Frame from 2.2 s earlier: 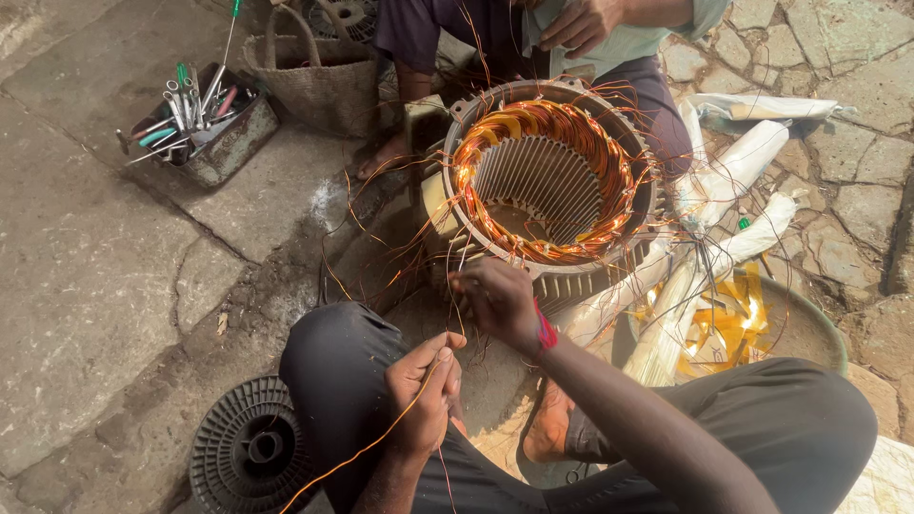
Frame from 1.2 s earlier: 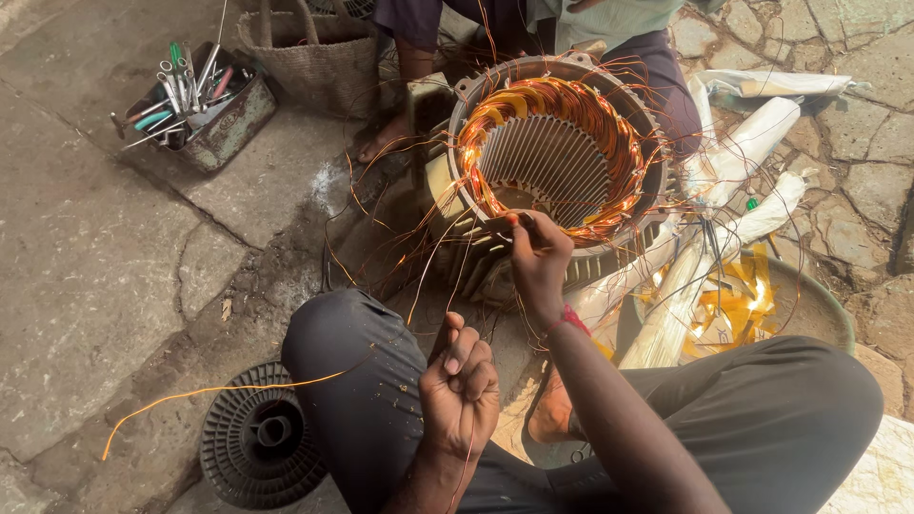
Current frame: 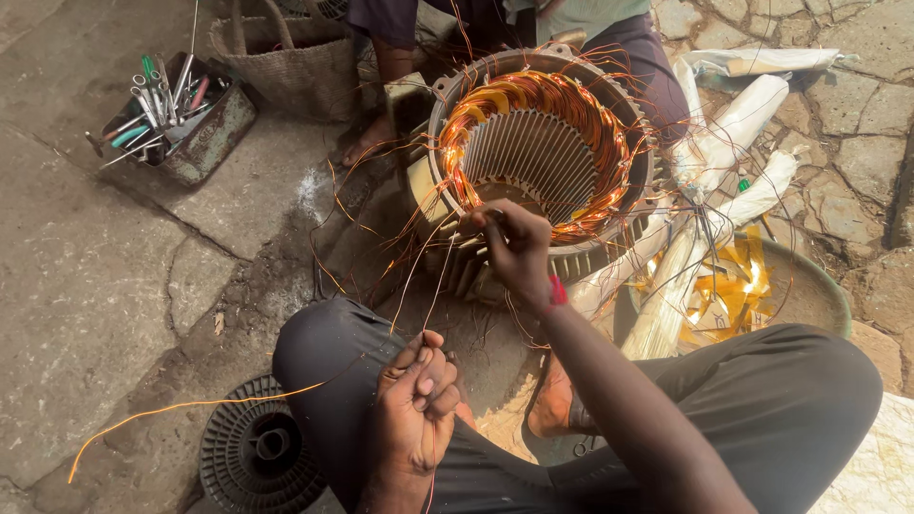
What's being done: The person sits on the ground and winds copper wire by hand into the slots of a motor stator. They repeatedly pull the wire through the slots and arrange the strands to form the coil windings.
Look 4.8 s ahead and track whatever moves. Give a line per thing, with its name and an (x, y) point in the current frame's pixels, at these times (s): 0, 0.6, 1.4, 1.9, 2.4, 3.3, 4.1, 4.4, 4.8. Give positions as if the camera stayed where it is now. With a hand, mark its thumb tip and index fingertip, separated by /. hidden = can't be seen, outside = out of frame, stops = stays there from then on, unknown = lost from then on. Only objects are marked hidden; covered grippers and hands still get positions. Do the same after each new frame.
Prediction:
flat metal scraper blade: (468, 226) (487, 213) (479, 221) (470, 226) (448, 318) (459, 314) (477, 271) (483, 258) (491, 239)
copper lead wire: (424, 330) (403, 325) (434, 330) (422, 319) (419, 323) (428, 326) (426, 370) (448, 384) (422, 339)
left hand: (426, 351)/(438, 340) (408, 340)/(388, 294) (441, 351)/(448, 337) (414, 319)/(409, 315) (415, 327)/(414, 321) (426, 335)/(425, 330) (431, 343)/(429, 343) (438, 381)/(447, 376) (410, 386)/(411, 356)
right hand: (474, 222)/(469, 223) (504, 205)/(498, 200) (489, 214)/(488, 212) (475, 234)/(469, 231) (467, 270)/(465, 276) (465, 285)/(459, 279) (513, 239)/(513, 233) (514, 231)/(512, 227) (505, 228)/(500, 226)

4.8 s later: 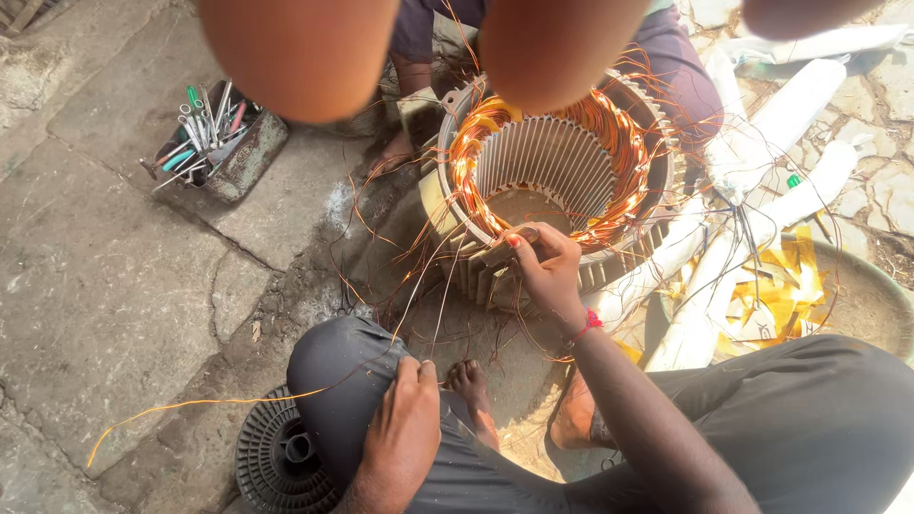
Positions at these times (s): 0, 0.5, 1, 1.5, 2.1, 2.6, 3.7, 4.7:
flat metal scraper blade: (500, 250) (493, 241) (479, 232) (445, 297) (449, 284) (525, 232) (475, 232) (443, 280)
copper lead wire: (433, 350) (452, 351) (419, 341) (416, 351) (425, 351) (427, 351) (412, 344) (407, 340)
left hand: (420, 397)/(422, 367) (436, 374)/(453, 369) (426, 367)/(425, 352) (417, 377)/(423, 361) (421, 377)/(430, 360) (418, 373)/(416, 344) (400, 343)/(402, 334) (396, 343)/(396, 337)
right hand: (514, 238)/(510, 236) (506, 229)/(503, 227) (492, 239)/(482, 239) (469, 286)/(466, 295) (465, 274)/(461, 273) (533, 224)/(527, 223) (493, 239)/(492, 238) (464, 271)/(456, 274)

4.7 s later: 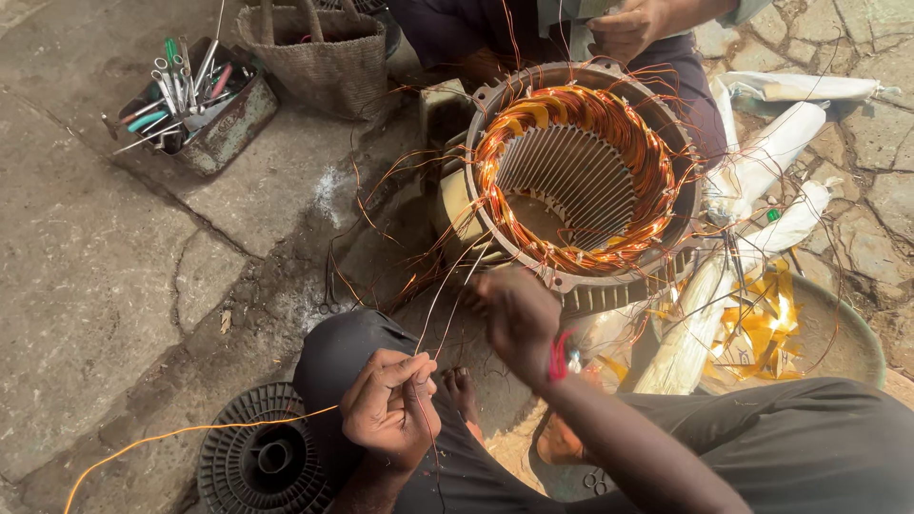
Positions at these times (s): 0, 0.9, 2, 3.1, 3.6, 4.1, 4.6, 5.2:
flat metal scraper blade: (473, 293) (561, 258) (474, 341) (472, 359) (554, 256) (530, 261) (501, 286) (491, 282)
copper lead wire: (434, 357) (423, 374) (425, 365) (418, 376) (482, 365) (456, 360) (436, 369) (427, 367)
left hand: (421, 360)/(423, 353) (411, 380)/(413, 361) (419, 398)/(433, 373) (405, 402)/(423, 383) (471, 390)/(489, 365) (455, 373)/(458, 366) (412, 367)/(408, 363) (403, 366)/(398, 358)
right hand: (495, 285)/(489, 287) (563, 251)/(558, 246) (497, 319)/(495, 327) (485, 331)/(489, 338) (574, 245)/(565, 241) (542, 251)/(534, 250) (513, 270)/(509, 269) (501, 278)/(498, 279)

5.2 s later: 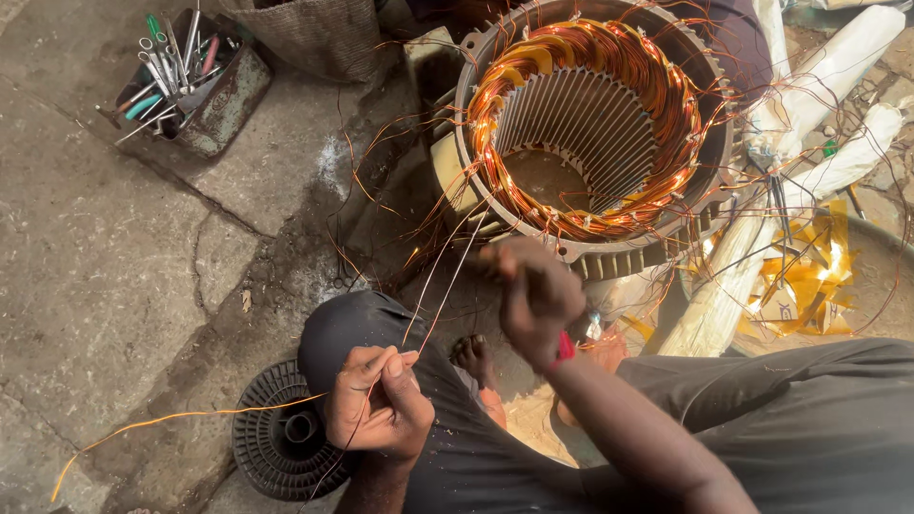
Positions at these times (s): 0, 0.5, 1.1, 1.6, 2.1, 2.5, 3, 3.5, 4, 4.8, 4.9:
flat metal scraper blade: (483, 260) (544, 238) (534, 226) (495, 214) (486, 263) (470, 271) (531, 236) (514, 234) (482, 239) hidden hidden
copper lead wire: (418, 353) (434, 360) (437, 347) (430, 358) (429, 365) (434, 367) (468, 350) (421, 353) (430, 355) (472, 339) (472, 339)
copper lead wire: hidden hidden hidden hidden hidden hidden hidden hidden hidden (699, 310) (732, 280)
left hand: (394, 353)/(388, 345) (420, 371)/(425, 353) (426, 372)/(446, 352) (420, 391)/(433, 368) (415, 389)/(422, 367) (419, 391)/(431, 371) (452, 373)/(467, 354) (415, 349)/(412, 347) (406, 355)/(405, 351) (355, 348)/(394, 308) (416, 328)/(429, 288)
right hand: (494, 254)/(490, 256) (549, 236)/(543, 232) (548, 218)/(542, 214) (506, 224)/(500, 221) (505, 251)/(495, 256) (480, 261)/(483, 266) (556, 218)/(545, 218) (530, 223)/(525, 221) (498, 259)/(492, 256) (759, 279)/(771, 269) (823, 230)/(834, 224)

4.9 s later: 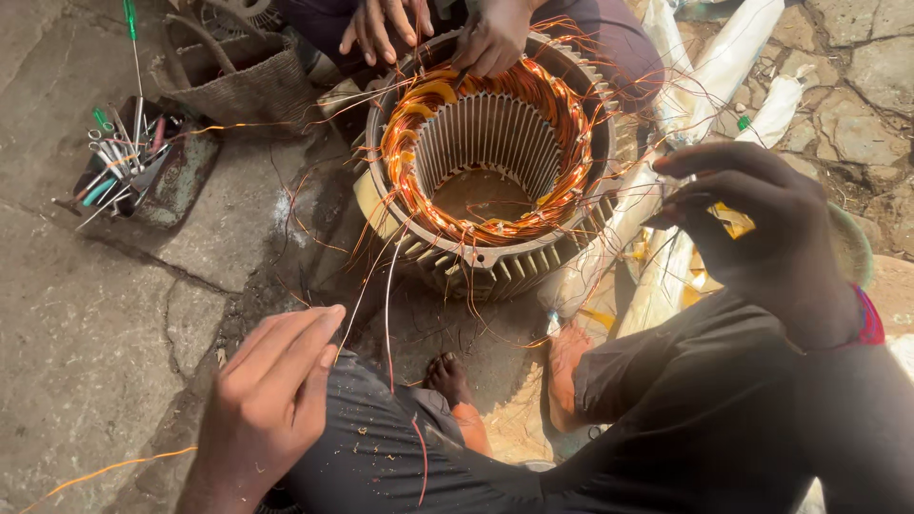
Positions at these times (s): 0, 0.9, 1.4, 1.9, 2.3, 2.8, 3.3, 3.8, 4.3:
flat metal scraper blade: hidden hidden hidden hidden hidden hidden hidden (578, 357) (555, 305)
copper lead wire: (607, 257) (523, 287) (539, 292) (554, 292) (558, 316) (555, 307) (515, 284) (496, 338) (480, 344)
left hand: (326, 347)/(331, 309) (514, 272)/(535, 282) (516, 279)/(533, 296) (523, 277)/(535, 290) (529, 283)/(542, 285) (494, 267)/(497, 236) (515, 268)/(524, 279) (486, 308)/(496, 312) (467, 302)/(480, 294)
right hand: (667, 200)/(672, 194) (638, 355)/(606, 337) (653, 300)/(640, 289) (675, 336)/(660, 332) (677, 326)/(662, 320) (666, 350)/(660, 343) (683, 270)/(674, 263) (588, 339)/(574, 337) (571, 302)/(567, 294)

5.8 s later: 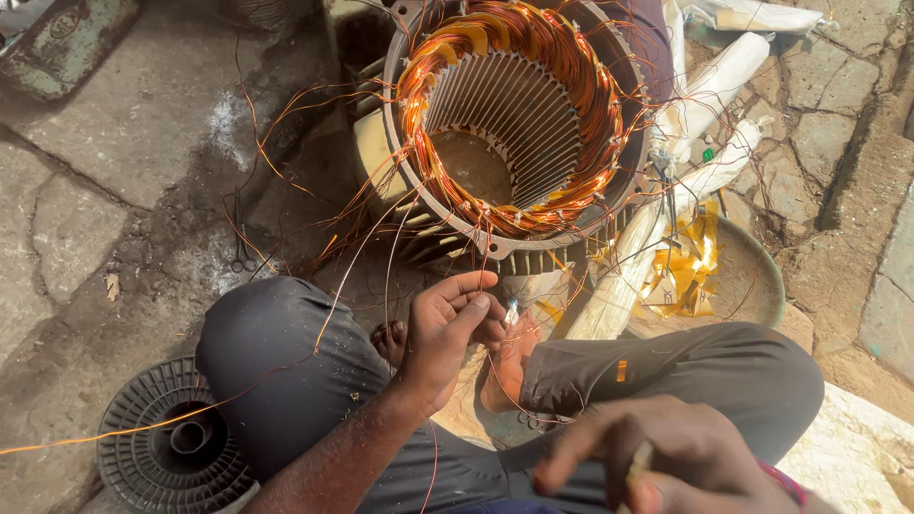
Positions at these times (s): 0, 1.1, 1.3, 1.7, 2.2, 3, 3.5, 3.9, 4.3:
flat metal scraper blade: (636, 474) (504, 291) (521, 260) (512, 260) (546, 300) (490, 308) (529, 304) (524, 300) (523, 259)
copper lead wire: (488, 350) (470, 365) (475, 364) (468, 376) (452, 382) (437, 392) (445, 383) (478, 390) (443, 360)
left hand: (485, 299)/(496, 281) (477, 362)/(493, 346) (471, 379)/(488, 364) (459, 397)/(477, 379) (439, 399)/(466, 385) (423, 413)/(453, 395) (439, 392)/(465, 347) (463, 421)/(490, 392) (430, 358)/(438, 351)
right hand: (649, 476)/(585, 461) (517, 273)/(516, 271) (540, 261)/(532, 254) (530, 283)/(531, 277) (565, 301)/(555, 295) (520, 315)/(518, 306) (553, 301)/(545, 294) (540, 294)/(532, 287) (532, 276)/(526, 267)

